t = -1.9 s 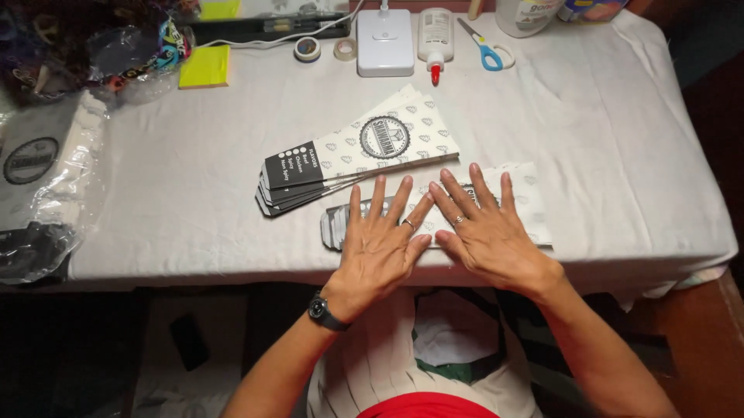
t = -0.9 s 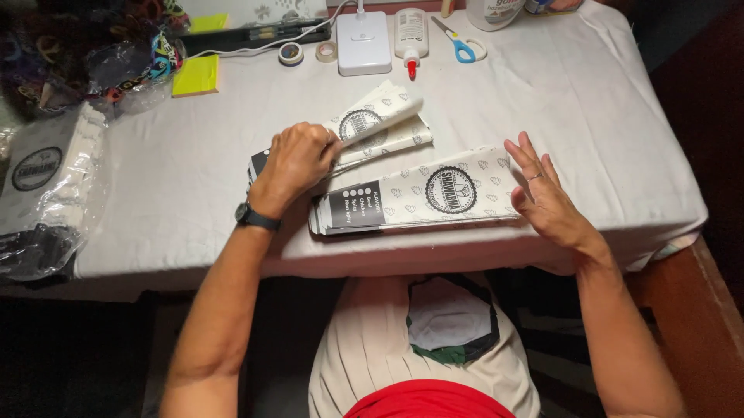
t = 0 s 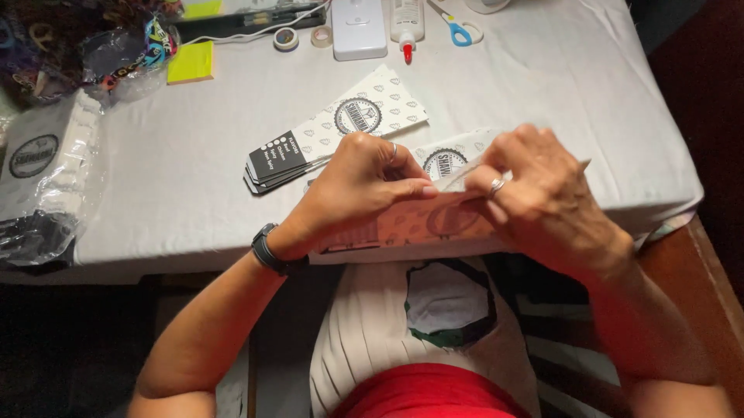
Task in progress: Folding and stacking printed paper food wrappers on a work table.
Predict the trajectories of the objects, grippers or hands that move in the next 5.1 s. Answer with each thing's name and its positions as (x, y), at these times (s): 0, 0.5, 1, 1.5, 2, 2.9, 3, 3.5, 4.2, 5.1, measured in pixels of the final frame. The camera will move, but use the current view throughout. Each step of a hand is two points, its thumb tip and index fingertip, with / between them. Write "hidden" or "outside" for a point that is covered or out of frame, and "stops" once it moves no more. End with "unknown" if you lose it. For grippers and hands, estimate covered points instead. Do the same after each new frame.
bunch of printed paper wrappers: (432, 218) (470, 345) (454, 289) (449, 268) (438, 273) (457, 312) (458, 304) (450, 271) (440, 282) (469, 377)
left hand: (436, 192)/(427, 190) (389, 115)/(374, 119) (422, 215)/(413, 177) (431, 262)/(428, 261) (436, 262)/(430, 253) (419, 207)/(403, 165) (421, 217)/(403, 169) (434, 264)/(424, 270) (437, 271)/(433, 262) (391, 125)/(387, 112)
right hand: (461, 183)/(479, 184) (515, 360)/(521, 366) (483, 301)/(493, 304) (476, 258)/(480, 253) (459, 254)/(472, 256) (503, 324)/(493, 329) (503, 318)/(489, 314) (478, 260)/(467, 259) (462, 260)/(454, 250) (485, 386)/(494, 381)

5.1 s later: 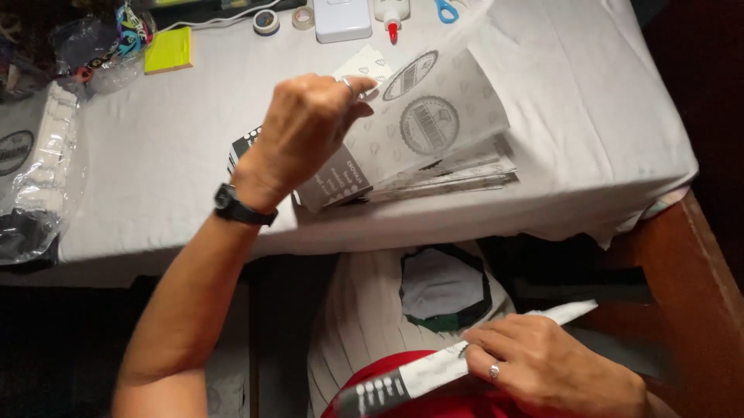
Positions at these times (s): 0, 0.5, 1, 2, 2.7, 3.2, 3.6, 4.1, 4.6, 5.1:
bunch of printed paper wrappers: (456, 362) (449, 293) (432, 266) (452, 350) (443, 254) (433, 275) (430, 273) (458, 347) (448, 300) (445, 295)
left hand: (374, 110)/(369, 96) (415, 206)/(395, 200) (422, 257)/(420, 254) (384, 118)/(367, 130) (429, 254)/(417, 256) (435, 262)/(429, 256) (437, 261)/(426, 251) (381, 102)/(355, 104) (389, 213)/(372, 135) (396, 202)/(385, 112)
right hand: (474, 371)/(484, 365) (471, 296)/(479, 292) (461, 252)/(444, 242) (475, 353)/(490, 363) (466, 251)/(463, 258) (459, 250)/(447, 236) (453, 258)/(468, 253) (491, 339)/(493, 355) (494, 306)/(483, 314) (488, 296)/(481, 306)

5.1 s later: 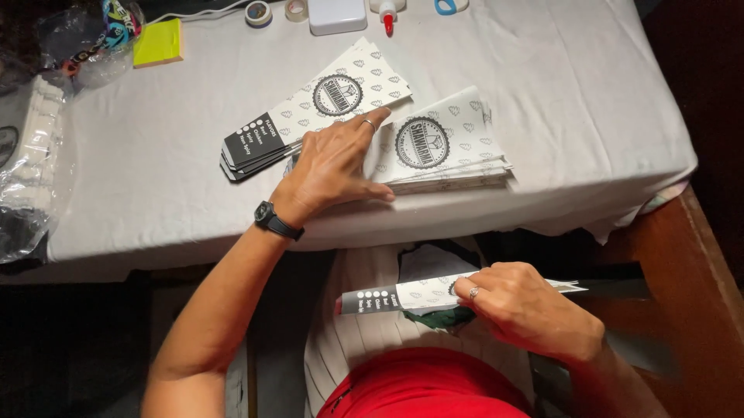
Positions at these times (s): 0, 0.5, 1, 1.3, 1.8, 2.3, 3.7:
bunch of printed paper wrappers: (444, 293) (442, 290) (451, 275) (441, 268) (434, 275) (443, 272) (443, 256)
printed shawarma paper wrapper: hidden hidden hidden hidden hidden (442, 238) (402, 136)
left hand: (394, 198)/(383, 106) (433, 194)/(409, 94) (444, 273)/(432, 242) (429, 260)/(416, 262) (434, 267)/(427, 257) (432, 246)/(418, 243) (421, 246)/(416, 250)
right hand: (487, 293)/(480, 303) (483, 295)/(470, 297) (474, 272)/(471, 276) (472, 255)/(456, 244) (453, 251)/(461, 248) (462, 272)/(475, 256) (460, 253)/(466, 250)

